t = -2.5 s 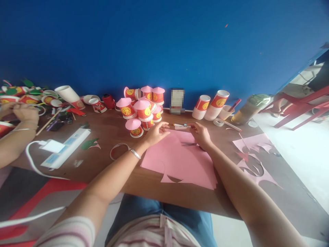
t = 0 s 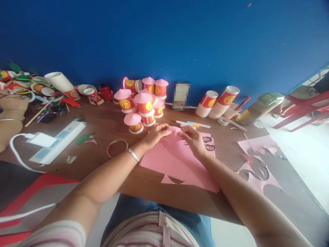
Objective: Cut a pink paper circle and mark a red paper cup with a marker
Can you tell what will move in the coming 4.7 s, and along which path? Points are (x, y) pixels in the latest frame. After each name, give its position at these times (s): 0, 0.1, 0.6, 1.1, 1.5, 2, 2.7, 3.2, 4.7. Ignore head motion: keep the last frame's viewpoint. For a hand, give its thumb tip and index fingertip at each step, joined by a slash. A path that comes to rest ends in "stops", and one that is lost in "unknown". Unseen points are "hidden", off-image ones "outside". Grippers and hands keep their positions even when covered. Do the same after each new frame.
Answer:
pink paper circle cone: (174, 134) (175, 135) (175, 136) (174, 140) (173, 143) (175, 142) (176, 140) (175, 142) (171, 134)
left hand: (172, 131)/(168, 134) (173, 132)/(169, 135) (174, 134)/(170, 135) (177, 132)/(170, 138) (176, 135)/(166, 139) (178, 138)/(171, 139) (178, 139)/(172, 139) (176, 143)/(171, 142) (171, 129)/(168, 132)
right hand: (178, 131)/(183, 136) (178, 130)/(182, 136) (178, 133)/(182, 136) (176, 136)/(178, 127) (174, 138)/(176, 127) (176, 137)/(177, 127) (177, 134)/(180, 125) (174, 137)/(176, 127) (180, 132)/(180, 125)

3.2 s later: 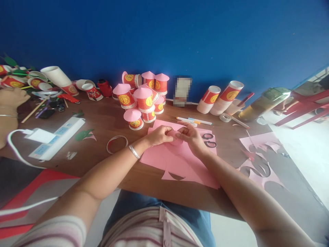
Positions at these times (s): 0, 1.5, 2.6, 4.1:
pink paper circle cone: (175, 139) (172, 131) (173, 134) (175, 131)
left hand: (177, 140)/(172, 138) (172, 125)/(168, 128) unknown
right hand: (175, 133)/(177, 123) (181, 129)/(181, 121) (174, 134)/(176, 124) (183, 124)/(185, 132)

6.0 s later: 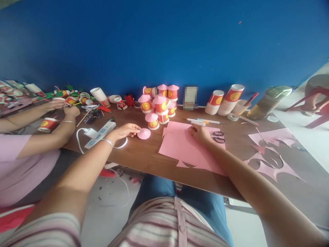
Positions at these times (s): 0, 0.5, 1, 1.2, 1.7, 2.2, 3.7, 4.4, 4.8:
left hand: (141, 133)/(140, 131) (141, 128)/(139, 126) (176, 139)/(178, 134) (189, 140)/(192, 128) (190, 138)/(192, 131) (181, 135)/(180, 128) (174, 118)/(179, 118) (175, 121)/(174, 117) (183, 130)/(181, 128)
right hand: (192, 130)/(190, 133) (192, 130)/(190, 132) (191, 130)/(189, 132) (191, 129)/(188, 130) (191, 129)/(189, 131) (192, 130)/(189, 132) (195, 126)/(191, 126) (191, 132)/(188, 129) (192, 131)/(188, 129)

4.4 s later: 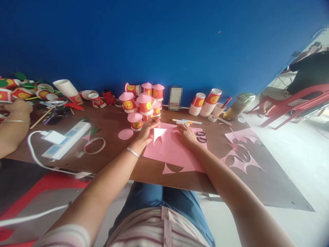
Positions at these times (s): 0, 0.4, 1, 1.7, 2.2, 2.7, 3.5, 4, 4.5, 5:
pink paper sheet with round cutouts: (178, 149) (178, 151) (185, 149) (188, 149) (188, 149) (188, 149) (188, 149) (188, 149) (184, 156) (180, 154)
red paper cup with gold emblem: (199, 100) (199, 100) (199, 100) (196, 102) (197, 102) (199, 100) (201, 91) (173, 133) (172, 137) (174, 134)
left hand: (161, 122)/(159, 119) (169, 131)/(167, 129) (160, 125)/(163, 119) (195, 118)/(192, 110) (198, 111)/(195, 102) (197, 110)/(195, 104) (197, 110)/(194, 105) (174, 118)/(174, 117) (155, 133)/(159, 134) (157, 130)/(158, 133)
right hand: (176, 133)/(173, 130) (177, 132)/(173, 131) (188, 115)/(184, 111) (196, 98)/(195, 94) (195, 97)/(194, 93) (198, 91)/(199, 88) (202, 88)/(202, 82) (177, 133)/(172, 124) (174, 140)/(170, 129) (172, 140)/(176, 123)

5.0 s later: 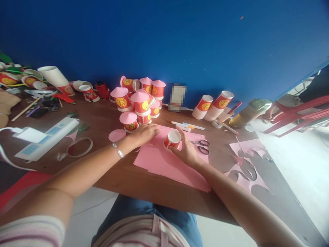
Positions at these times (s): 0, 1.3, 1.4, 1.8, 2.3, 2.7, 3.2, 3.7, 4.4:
red paper cup with gold emblem: (173, 140) (167, 137) (167, 137) (166, 135) (167, 136) stops
white marker pen: (194, 126) (194, 126) (194, 126) (194, 126) (194, 126) (193, 126) (194, 118) (178, 125) (183, 125)
left hand: (154, 132)/(154, 135) (167, 145)/(168, 131) (168, 146)/(169, 132) (168, 144)/(169, 132) (169, 146)/(168, 134) (167, 142)/(169, 130) (162, 126)/(162, 125) (171, 120)/(170, 119) (172, 119)/(166, 126)
right hand: (170, 147)/(175, 127) (180, 140)/(175, 133) (180, 139)/(175, 133) (179, 139)/(174, 138) (178, 141)/(176, 144) (200, 127)/(197, 126) (197, 124)/(195, 125) (183, 128)/(183, 129) (188, 126)/(184, 125)

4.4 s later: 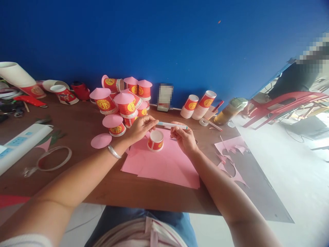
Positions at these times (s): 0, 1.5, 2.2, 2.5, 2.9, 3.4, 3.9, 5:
white marker pen: (171, 126) (186, 124) (181, 131) (177, 141) (173, 155) (169, 152) (174, 143) (169, 153)
left hand: (159, 121)/(154, 128) (155, 137)/(164, 128) (156, 133)/(158, 134) (156, 129)/(157, 133) (156, 130)/(160, 131) (156, 129)/(161, 130) (154, 131)/(154, 126) (152, 133)/(159, 127)
right hand: (175, 127)/(172, 126) (182, 123)/(179, 120) (177, 135)/(175, 135) (176, 138)/(169, 137) (164, 152)/(166, 154) (162, 149)/(161, 150) (166, 142)/(164, 145) (163, 150)/(162, 150)

